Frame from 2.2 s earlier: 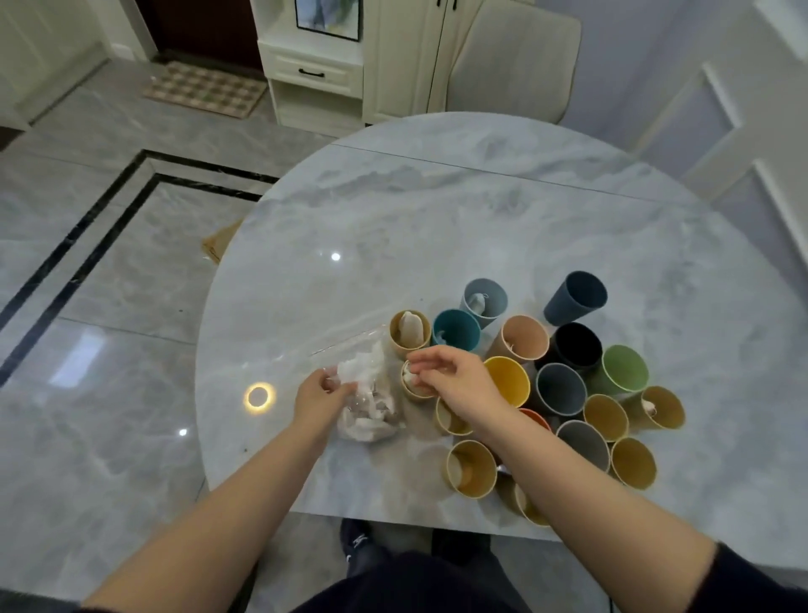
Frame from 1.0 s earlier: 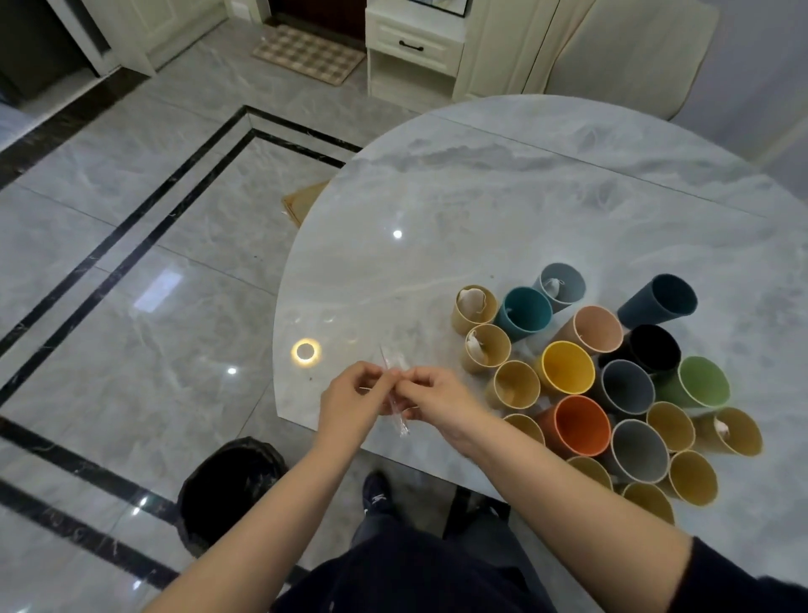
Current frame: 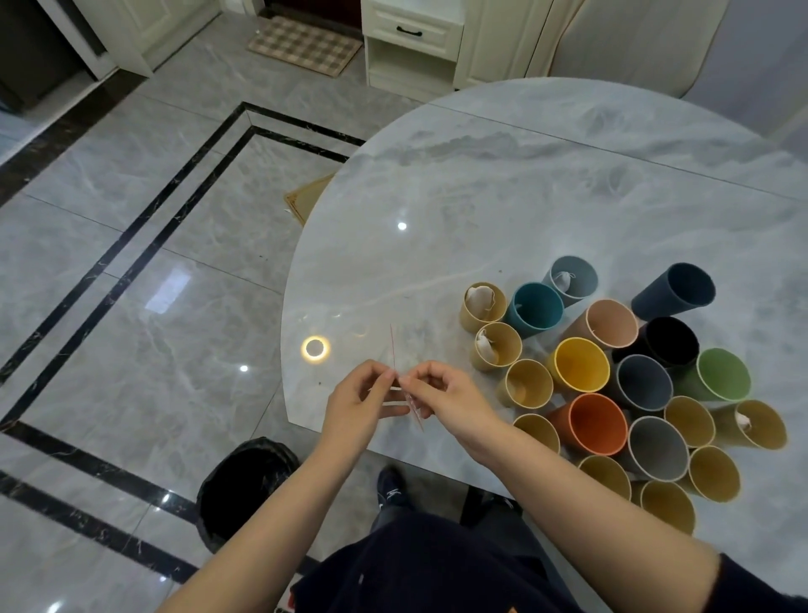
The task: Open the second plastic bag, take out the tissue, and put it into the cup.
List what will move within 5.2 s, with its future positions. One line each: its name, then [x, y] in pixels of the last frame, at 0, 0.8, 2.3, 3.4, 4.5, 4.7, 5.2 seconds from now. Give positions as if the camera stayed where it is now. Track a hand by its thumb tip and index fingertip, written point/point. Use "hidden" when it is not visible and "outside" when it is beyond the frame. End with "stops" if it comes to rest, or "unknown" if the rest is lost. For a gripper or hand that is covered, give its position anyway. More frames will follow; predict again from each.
clear zip bag of tissues: [403, 386] [405, 396] [395, 400] [403, 402] stops
left hand: [390, 372]/[396, 389] [394, 372]/[399, 389] [380, 389]/[390, 399] [393, 386]/[397, 395] [390, 370]/[399, 385] stops
right hand: [399, 377]/[399, 385] [401, 383]/[400, 391] [391, 395]/[393, 400] [405, 378]/[400, 378] [399, 374]/[392, 369] [402, 375]/[392, 370] [401, 375]/[398, 366]

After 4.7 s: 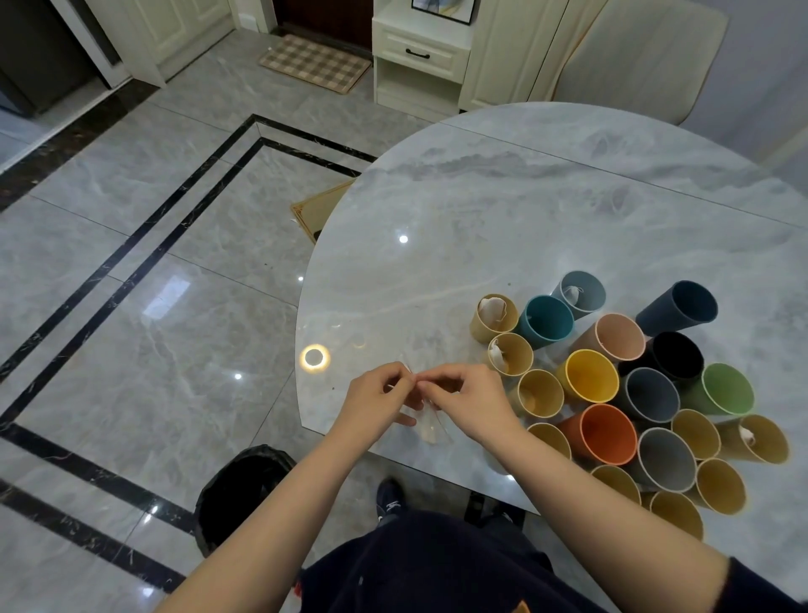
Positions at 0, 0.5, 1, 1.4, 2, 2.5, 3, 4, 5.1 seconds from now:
clear zip bag of tissues: [425, 407] [427, 406] [424, 406] [424, 405] [428, 391] [443, 385] [464, 370] [558, 332] [560, 365]
left hand: [411, 377]/[419, 392] [411, 378]/[410, 379] [415, 376]/[414, 381] [412, 377]/[416, 382] [419, 365]/[422, 383] [436, 348]/[437, 370] [438, 333]/[431, 356] [476, 322]/[501, 347] [512, 332]/[543, 336]
right hand: [422, 380]/[412, 376] [421, 381]/[417, 372] [417, 390]/[420, 382] [418, 387]/[422, 379] [427, 365]/[429, 384] [450, 354]/[446, 369] [499, 353]/[506, 357] [607, 282]/[613, 273] [609, 351]/[590, 344]

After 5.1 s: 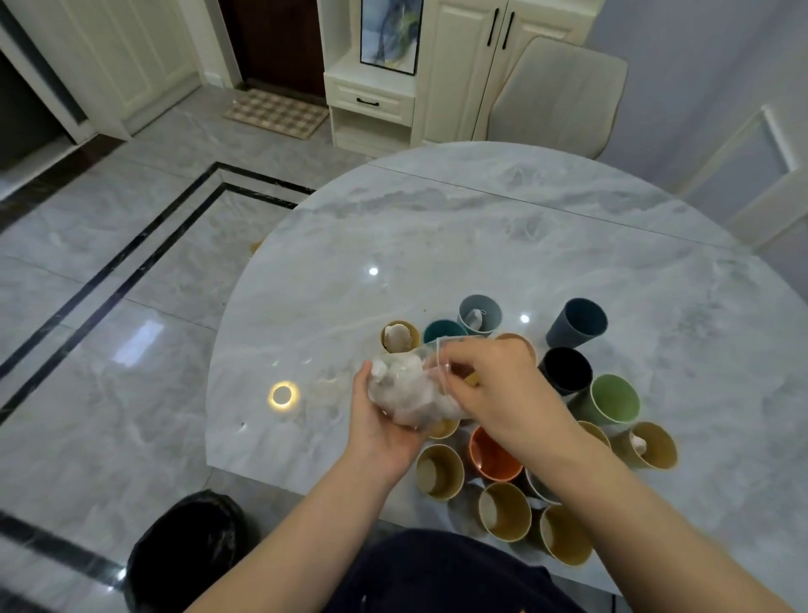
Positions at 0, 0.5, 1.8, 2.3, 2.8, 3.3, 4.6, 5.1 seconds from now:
clear zip bag of tissues: [414, 386] [326, 372] [418, 388] [438, 391] [433, 385] [428, 380] [397, 390] [427, 392]
crumpled white tissue: hidden [448, 371] hidden hidden hidden [435, 420] stops
crumpled white tissue: hidden hidden hidden hidden [455, 379] [477, 371] [485, 405] [485, 405]
left hand: [378, 356]/[418, 358] [295, 358]/[321, 351] [378, 365]/[400, 360] [411, 369]/[429, 363] [402, 358]/[427, 352] [394, 356]/[417, 349] [362, 388]/[379, 378] [401, 372]/[428, 365]
right hand: [436, 369]/[424, 363] [474, 358]/[463, 347] [449, 375]/[436, 352] [463, 378]/[455, 362] [455, 388]/[449, 361] [483, 373]/[499, 369] [499, 347]/[502, 340] [436, 410]/[432, 365]

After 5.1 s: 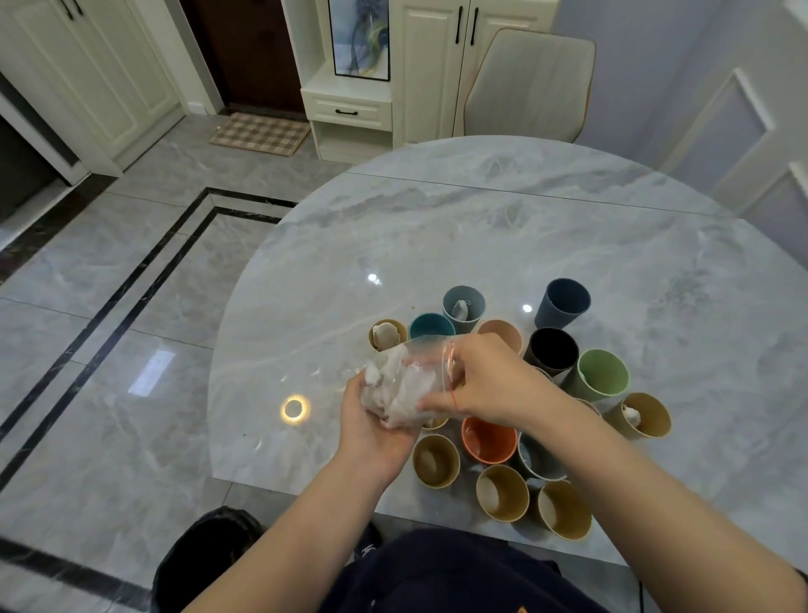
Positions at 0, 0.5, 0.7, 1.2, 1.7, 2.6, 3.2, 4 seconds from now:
clear zip bag of tissues: [407, 382] [413, 381] [424, 376] [394, 365] [392, 372] [474, 393] [454, 385] [431, 384]
crumpled white tissue: hidden [468, 341] [516, 327] [554, 374] [526, 388] hidden hidden [519, 390]
crumpled white tissue: hidden hidden hidden hidden hidden [508, 384] [522, 367] [586, 414]
left hand: [381, 366]/[409, 356] [380, 375]/[401, 365] [391, 377]/[413, 363] [370, 368]/[389, 354] [362, 380]/[382, 364] [444, 371]/[464, 375] [427, 369]/[445, 368] [403, 384]/[424, 387]
right hand: [413, 397]/[408, 355] [486, 318]/[479, 317] [539, 299]/[530, 300] [576, 348]/[574, 342] [546, 370]/[539, 361] [492, 385]/[485, 354] [542, 359]/[526, 352] [600, 416]/[592, 408]

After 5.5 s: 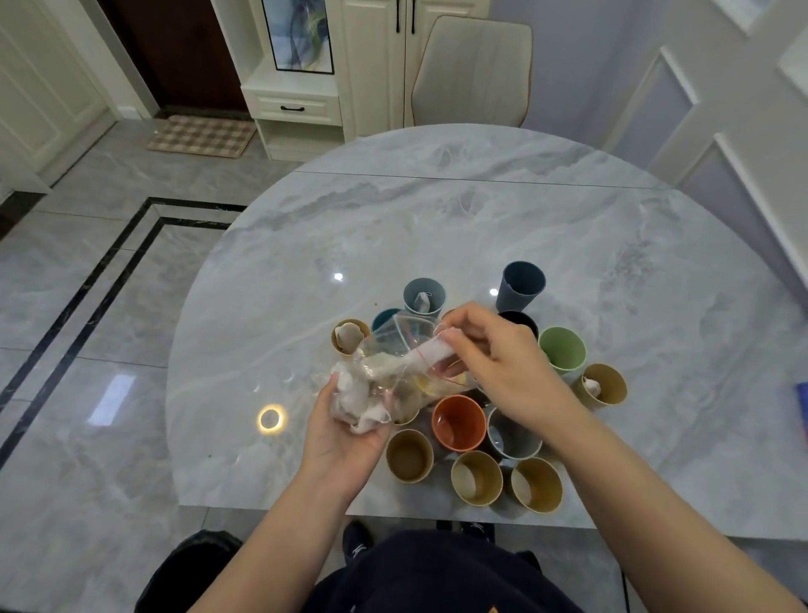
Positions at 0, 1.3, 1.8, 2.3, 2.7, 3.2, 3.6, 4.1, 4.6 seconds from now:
clear zip bag of tissues: [383, 375] [357, 366] [383, 384] [386, 381] [327, 390] [312, 399] [325, 385] [391, 379] [408, 375]
crumpled white tissue: [425, 355] [451, 434] stops
crumpled white tissue: hidden hidden hidden [404, 368] [428, 355] [416, 446] [410, 454] stops
left hand: [347, 369]/[371, 364] [323, 373]/[345, 367] [356, 366]/[385, 364] [357, 370]/[388, 364] [294, 394]/[315, 382] [281, 403]/[304, 389] [291, 384]/[317, 374] unknown
right hand: [447, 334]/[437, 330] [464, 347]/[467, 331] [395, 381]/[389, 344] [390, 376]/[387, 354] [419, 361]/[415, 336] [407, 453]/[401, 441] [405, 362]/[414, 345] [408, 359]/[398, 353] [420, 362]/[398, 345]

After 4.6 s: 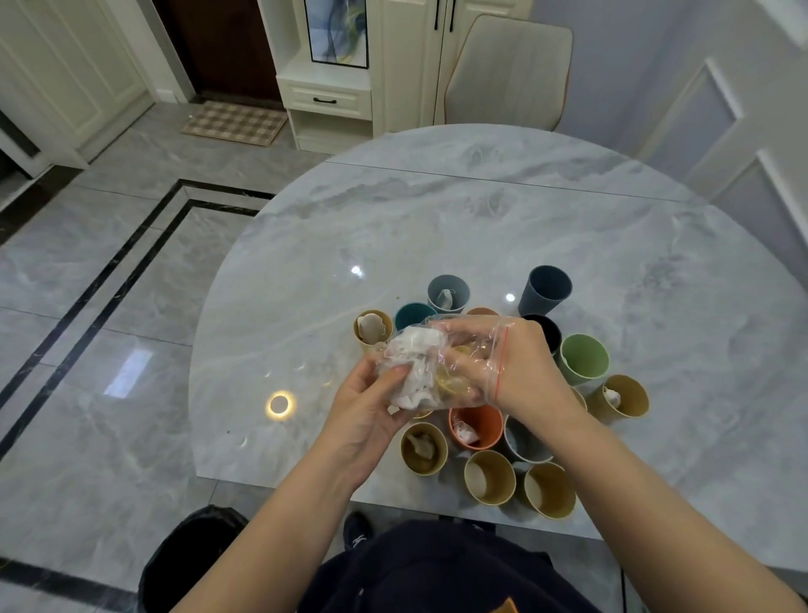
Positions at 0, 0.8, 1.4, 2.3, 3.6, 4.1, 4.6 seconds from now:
clear zip bag of tissues: [436, 367] [457, 374] [438, 344] [449, 348] [488, 356] [487, 366] [484, 377]
crumpled white tissue: [423, 340] [494, 355] [557, 422] [534, 432] [538, 437] [538, 437] hidden
left hand: [408, 368]/[407, 345] [445, 372]/[441, 356] [425, 352]/[439, 350] [431, 357]/[452, 362] [465, 375]/[462, 352] [462, 372]/[459, 354] [471, 388]/[476, 371]
right hand: [449, 354]/[431, 335] [504, 359]/[504, 346] [562, 424]/[568, 423] [541, 435]/[539, 423] [540, 368]/[525, 348] [496, 378]/[503, 340] [491, 373]/[495, 333]

